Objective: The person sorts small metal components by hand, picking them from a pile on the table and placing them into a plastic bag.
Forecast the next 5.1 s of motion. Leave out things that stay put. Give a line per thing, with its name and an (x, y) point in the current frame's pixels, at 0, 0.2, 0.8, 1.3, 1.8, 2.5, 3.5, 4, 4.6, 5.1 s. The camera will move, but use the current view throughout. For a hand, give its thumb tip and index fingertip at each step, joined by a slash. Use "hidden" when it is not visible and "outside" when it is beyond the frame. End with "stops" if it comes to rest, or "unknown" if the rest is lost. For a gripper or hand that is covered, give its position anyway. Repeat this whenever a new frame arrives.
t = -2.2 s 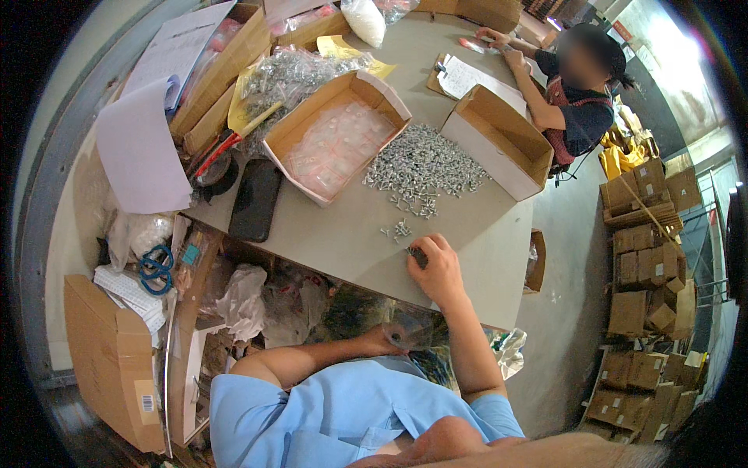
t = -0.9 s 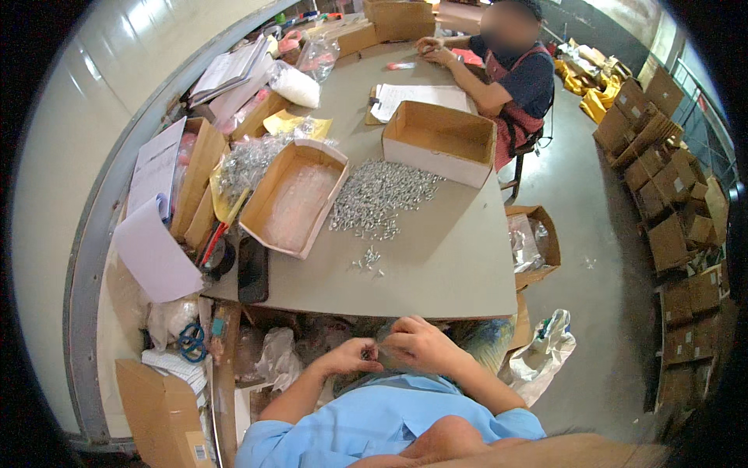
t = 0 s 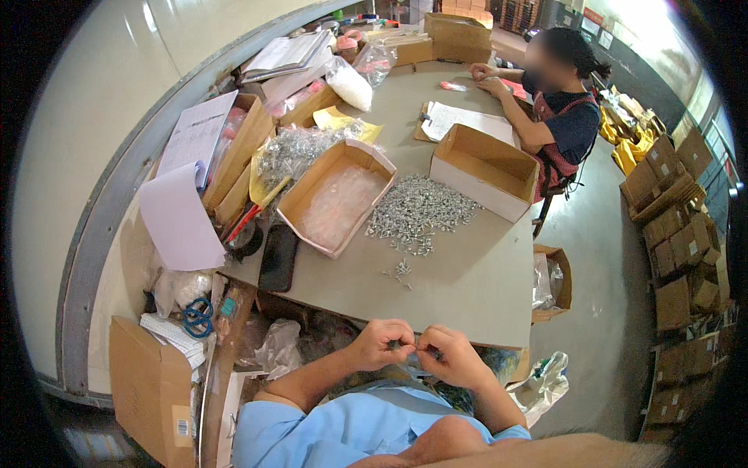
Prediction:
small clear zip bag: (411, 356) (399, 329) hidden hidden hidden hidden hidden hidden hidden hidden
small clear zip bag: hidden hidden (342, 215) (335, 197) (378, 332) (408, 377) hidden hidden hidden hidden
bunch of small silver screws: hidden hidden (424, 221) (438, 279) (433, 292) (440, 308) (440, 320) (423, 308) (428, 296) (436, 310)
left hand: (409, 348)/(407, 346) (388, 312)/(383, 312) (339, 214)/(340, 208) (334, 198)/(332, 195) (380, 334)/(382, 333) (422, 389)/(425, 372) stops
right hand: (422, 356)/(423, 348) (426, 343)/(427, 337) (410, 232)/(419, 207) (421, 319)/(435, 279) (421, 328)/(432, 290) (442, 316)/(446, 306) (436, 327)/(435, 319) (416, 309)/(421, 302) (428, 301)/(428, 291) (438, 313)/(439, 306)

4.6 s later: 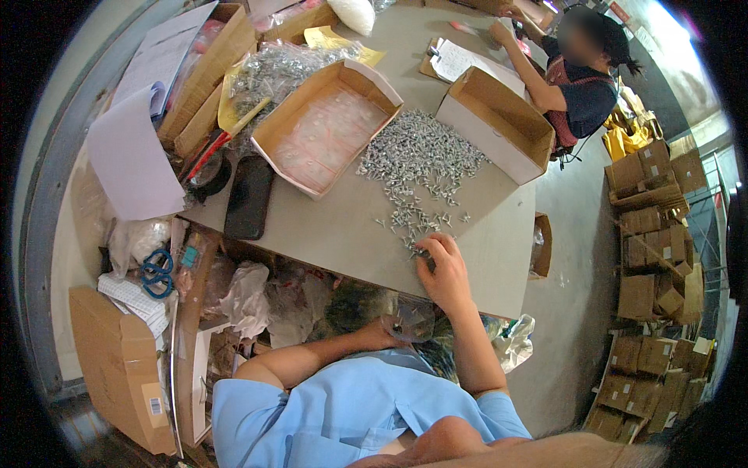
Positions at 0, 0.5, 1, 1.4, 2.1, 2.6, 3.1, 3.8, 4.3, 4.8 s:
clear plastic funnel: (409, 319) (409, 320) (406, 320) (408, 321) (404, 321) (390, 318) (411, 322) stops
small clear zip bag: hidden hidden hidden hidden (393, 331) (359, 321) (393, 317) (336, 165) hidden hidden
bunch of small silver screws: (422, 253) (428, 268) (424, 302) hidden hidden hidden hidden hidden hidden hidden
left hand: (408, 349)/(409, 334) (407, 350)/(408, 334) (407, 349)/(408, 335) (406, 348)/(409, 333) (406, 341)/(408, 332) (363, 348)/(370, 326) (389, 308)/(390, 297) (332, 153)/(326, 159) (317, 131)/(316, 133) (329, 141)/(321, 136)
right hand: (421, 258)/(422, 247) (430, 272)/(432, 264) (423, 303)/(423, 292) (402, 262)/(413, 245) (414, 295)/(419, 296) (386, 335)/(379, 324) (400, 313)/(404, 305) (437, 289)/(443, 286) (445, 281)/(450, 278) (445, 245)/(467, 220)

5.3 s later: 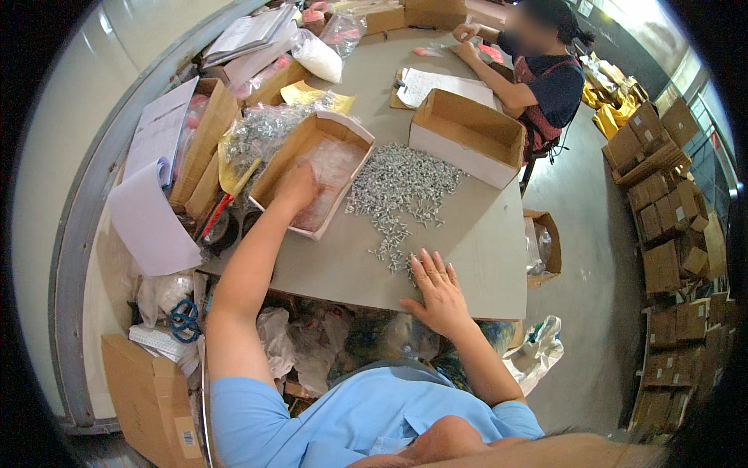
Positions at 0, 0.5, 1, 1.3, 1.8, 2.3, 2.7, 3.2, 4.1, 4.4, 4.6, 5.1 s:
small clear zip bag: (319, 190) (310, 186) (310, 184) (339, 240) (356, 293) (358, 303) (375, 332) (384, 345) hidden hidden hidden hidden
bunch of small silver screws: (417, 269) (418, 269) (418, 269) (420, 266) (428, 286) (431, 285) (437, 289) (445, 295) (423, 317) hidden hidden hidden
left hand: (319, 185)/(310, 181) (308, 169)/(306, 165) (314, 193)/(309, 182) (346, 244)/(339, 242) (364, 317)/(361, 298) (355, 311)/(359, 300) (375, 329)/(373, 323) (385, 351)/(382, 349) (426, 361)/(426, 348) stops
right hand: (406, 300)/(417, 258) (445, 280)/(450, 261) (446, 284)/(448, 266) (431, 284)/(431, 258) (438, 301)/(437, 273) (439, 292)/(433, 275) (440, 292)/(437, 280) (445, 295)/(443, 285) (418, 312)/(421, 306) (406, 277)/(415, 272) (410, 290)/(417, 287) (409, 270)/(413, 260)

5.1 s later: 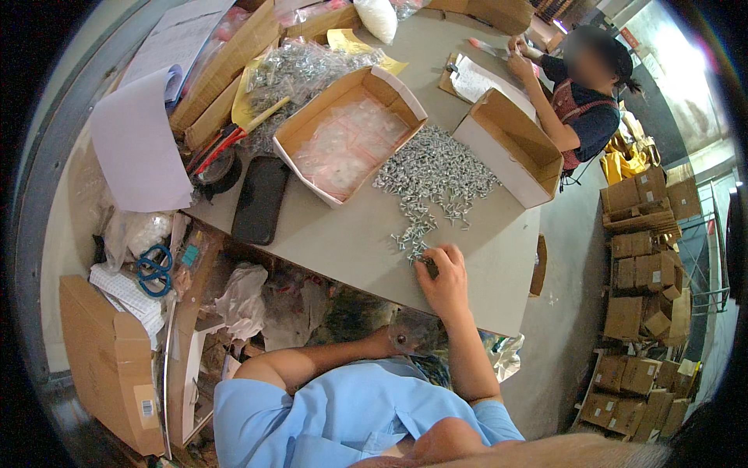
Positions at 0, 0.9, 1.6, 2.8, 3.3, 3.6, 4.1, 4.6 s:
small clear zip bag: hidden hidden (386, 339) (407, 329) (319, 118) hidden hidden hidden
small clear zip bag: hidden hidden hidden hidden hidden (336, 175) (341, 157) (347, 150)
bunch of small silver screws: hidden hidden hidden hidden (411, 244) (414, 238) (436, 238) (426, 252)
left hand: (409, 352)/(410, 344) (411, 355)/(404, 347) (402, 347)/(399, 339) (406, 319)/(405, 313) (333, 134)/(329, 134) (326, 184)/(338, 170) (347, 159)/(334, 152) (352, 142)/(352, 130)
right hand: (421, 265)/(428, 255) (431, 261)/(432, 252) (435, 310)/(436, 308) (413, 327)/(420, 321) (433, 305)/(438, 302) (390, 291)/(392, 261) (409, 285)/(429, 247) (416, 290)/(433, 259)

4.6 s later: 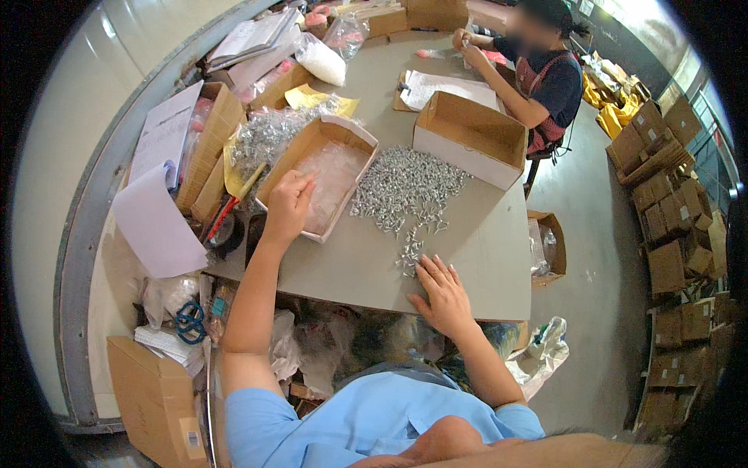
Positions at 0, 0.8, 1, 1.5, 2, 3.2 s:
small clear zip bag: (314, 192) (370, 332) (369, 345) hidden hidden hidden
bunch of small silver screws: (411, 261) (418, 276) (418, 278) (434, 291) (415, 280) (411, 309)
left hand: (314, 184)/(314, 174) (377, 328)/(375, 330) (375, 343)/(371, 346) (418, 367)/(420, 354) (427, 373)/(433, 357) (432, 371)/(438, 355)
right hand: (415, 298)/(421, 265) (434, 287)/(425, 267) (431, 283)/(424, 270) (437, 297)/(437, 290) (415, 282)/(417, 275) (408, 306)/(409, 297)

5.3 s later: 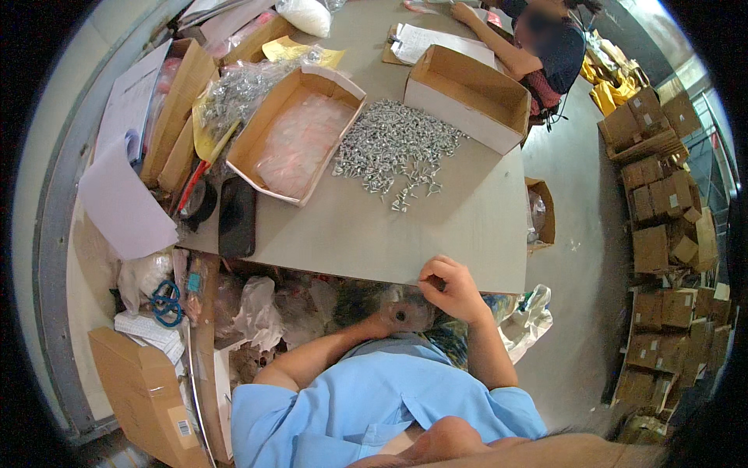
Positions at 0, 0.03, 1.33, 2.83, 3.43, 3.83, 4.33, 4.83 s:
small clear zip bag: hidden hidden hidden (305, 133) (285, 139) (312, 245) (372, 324) (390, 328)
bunch of small silver screws: hidden hidden hidden (401, 219) (400, 230) (413, 236) (423, 257) (431, 257)
left hand: (411, 329)/(412, 318) (407, 330)/(408, 319) (396, 299)/(391, 296) (308, 130)/(306, 129) (285, 123)/(286, 121) (314, 225)/(297, 238) (370, 328)/(361, 326) (397, 334)/(396, 327)
right hand: (423, 286)/(425, 280) (421, 287)/(423, 281) (410, 309)/(412, 301) (396, 261)/(409, 213) (397, 262)/(415, 214) (445, 259)/(444, 235) (429, 270)/(428, 247) (436, 267)/(431, 245)

